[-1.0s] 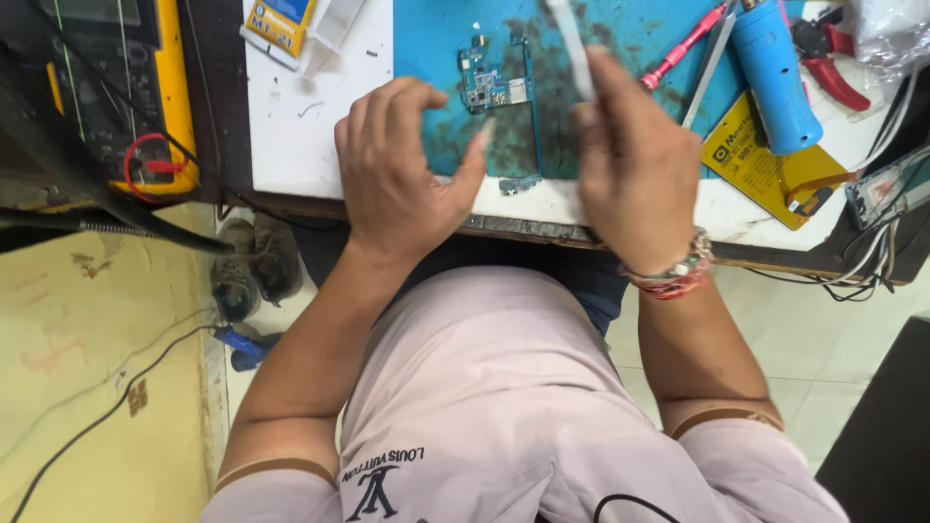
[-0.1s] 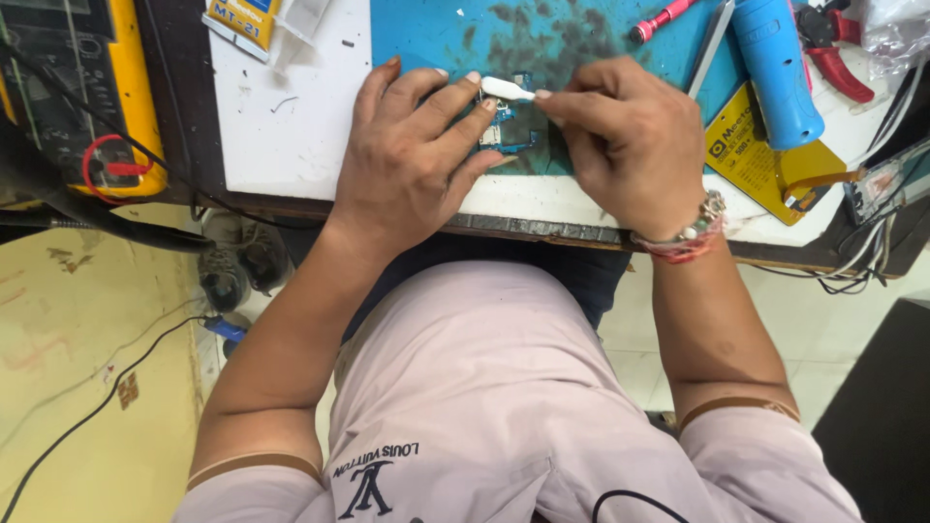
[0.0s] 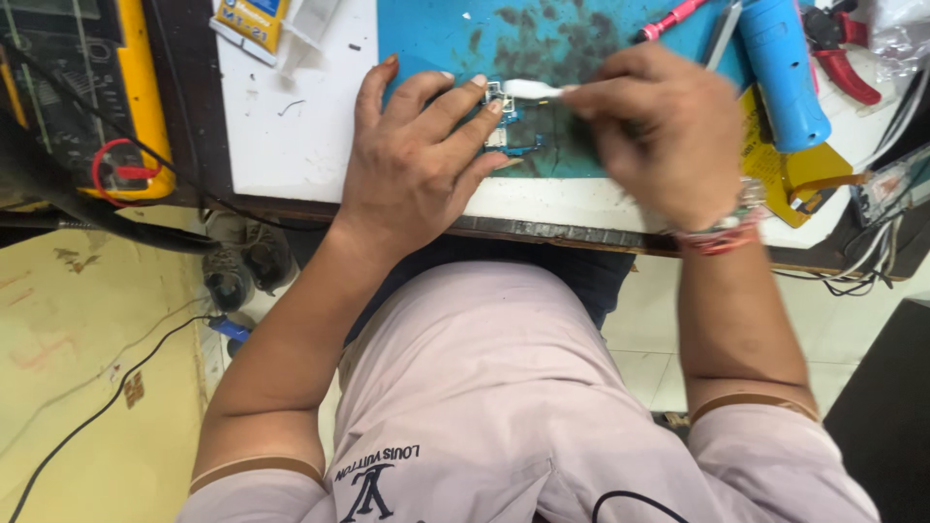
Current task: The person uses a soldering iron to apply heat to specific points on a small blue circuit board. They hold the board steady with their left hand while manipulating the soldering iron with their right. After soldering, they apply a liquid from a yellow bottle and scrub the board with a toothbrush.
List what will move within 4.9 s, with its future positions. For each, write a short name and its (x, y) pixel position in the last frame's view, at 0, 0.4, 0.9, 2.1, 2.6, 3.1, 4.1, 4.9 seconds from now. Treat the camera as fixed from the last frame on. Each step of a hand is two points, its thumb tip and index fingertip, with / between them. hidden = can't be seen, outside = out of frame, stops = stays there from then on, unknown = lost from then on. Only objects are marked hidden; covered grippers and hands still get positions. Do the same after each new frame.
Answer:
white and red toothbrush: (625, 102) (614, 98) (619, 94) (689, 121) (629, 133) (641, 118) (618, 106) (643, 93)
left hand: (501, 162)/(490, 117) (504, 162)/(493, 118) (504, 162)/(492, 116) (497, 160)/(493, 104) (508, 163)/(491, 99) (508, 167)/(489, 90) (512, 173)/(481, 92) (510, 174)/(476, 96)
right hand: (594, 107)/(575, 102) (592, 106)/(559, 92) (588, 107)/(560, 98) (659, 110)/(637, 98) (586, 116)/(568, 117) (590, 115)/(572, 111) (576, 109)/(558, 103) (575, 114)/(551, 107)

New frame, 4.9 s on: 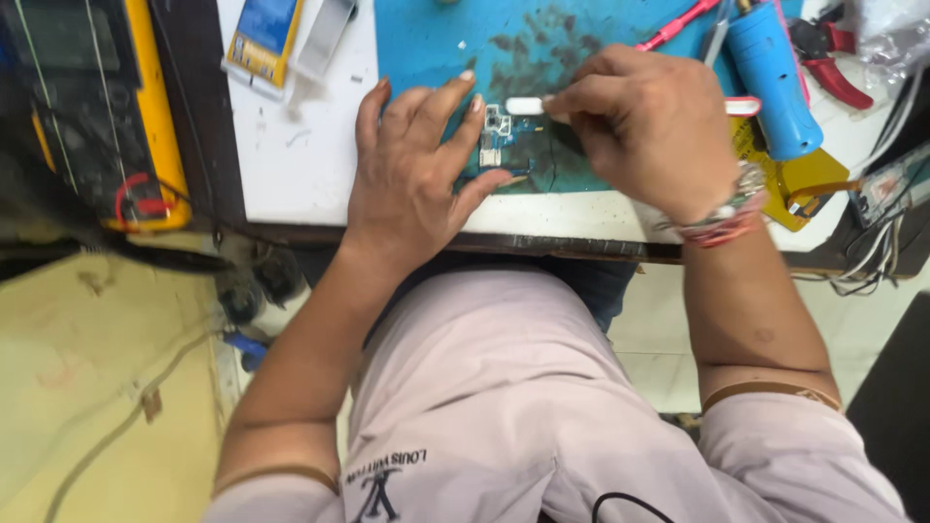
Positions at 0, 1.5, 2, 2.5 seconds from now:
white and red toothbrush: (632, 106) hidden (596, 1) (596, 1)

